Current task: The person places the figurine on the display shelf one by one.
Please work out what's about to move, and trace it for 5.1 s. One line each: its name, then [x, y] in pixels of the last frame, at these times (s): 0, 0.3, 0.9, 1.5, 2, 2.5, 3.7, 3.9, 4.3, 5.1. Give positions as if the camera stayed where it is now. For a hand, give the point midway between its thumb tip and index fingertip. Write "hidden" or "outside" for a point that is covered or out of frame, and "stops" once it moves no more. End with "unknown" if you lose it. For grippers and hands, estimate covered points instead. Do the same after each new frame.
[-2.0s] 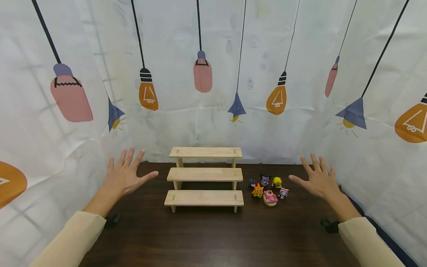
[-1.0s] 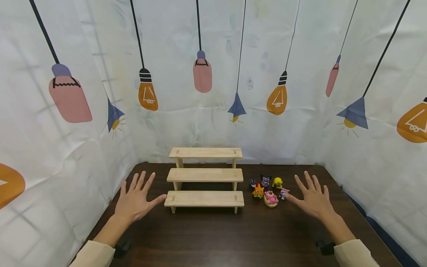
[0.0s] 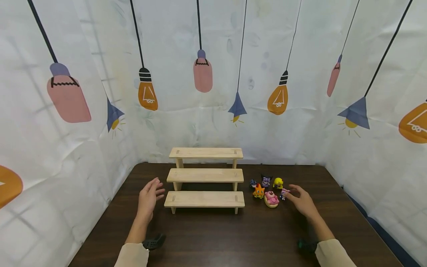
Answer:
small purple-white figurine with pink bow: [284, 194] [284, 194] [284, 193] [284, 194] [285, 194] [287, 193] [275, 186] [271, 185] [261, 183] [235, 181]
left hand: [148, 180] [150, 183] [158, 190] [161, 193] stops
right hand: [282, 191] [280, 191] [279, 192] [280, 192] [280, 191] [282, 191] [271, 184] [267, 183] [256, 181] [229, 179]

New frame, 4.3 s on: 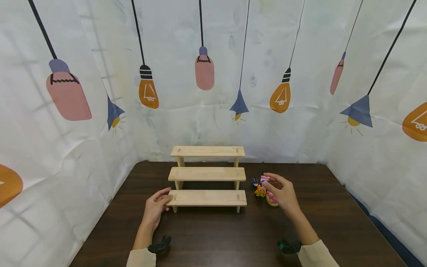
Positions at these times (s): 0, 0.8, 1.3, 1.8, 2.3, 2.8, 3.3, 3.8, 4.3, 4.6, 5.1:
small purple-white figurine with pink bow: [264, 182] [238, 180] [222, 176] [210, 172] [202, 170] [192, 168] [188, 168] stops
right hand: [258, 180] [231, 178] [214, 174] [202, 171] [193, 167] [182, 166] [178, 166] [176, 167] [177, 167] [177, 166] [190, 171]

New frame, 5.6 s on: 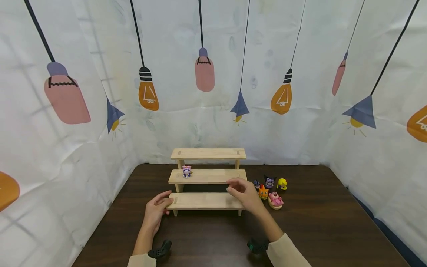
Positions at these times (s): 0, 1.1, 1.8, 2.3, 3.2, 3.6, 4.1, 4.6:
right hand: [221, 188] [273, 188] [272, 195] [270, 198] [269, 199] [269, 199] [271, 197] [270, 194]

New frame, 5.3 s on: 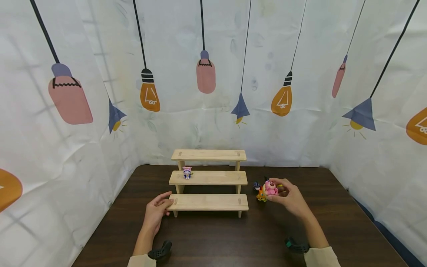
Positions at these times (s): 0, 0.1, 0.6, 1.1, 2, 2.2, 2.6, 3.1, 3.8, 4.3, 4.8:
pink bear figurine on round base: [270, 190] [268, 190] [256, 190] [243, 189] [219, 175] [215, 174] [211, 173] stops
right hand: [264, 190] [261, 190] [249, 190] [235, 189] [209, 175] [205, 175] [202, 173] stops

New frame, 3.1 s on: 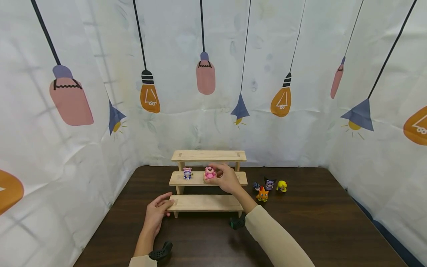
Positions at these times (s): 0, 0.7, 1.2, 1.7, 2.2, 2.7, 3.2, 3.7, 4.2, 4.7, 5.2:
right hand: [200, 174] [200, 174] [200, 174] [202, 174] [218, 177] [242, 181] [260, 184] [262, 190] [259, 194] stops

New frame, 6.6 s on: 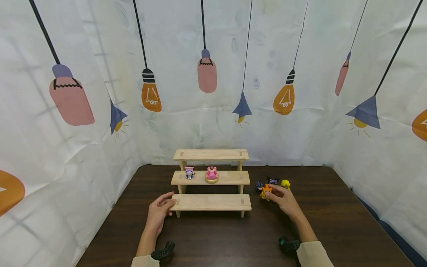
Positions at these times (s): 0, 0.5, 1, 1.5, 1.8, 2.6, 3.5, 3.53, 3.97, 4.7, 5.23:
orange and yellow spiky figurine: [266, 192] [266, 189] [263, 185] [257, 183] [253, 184] [239, 178] [235, 173] stops
right hand: [262, 191] [262, 188] [259, 185] [254, 183] [249, 184] [233, 178] [229, 170] [229, 170] [229, 170] [229, 170] [239, 173]

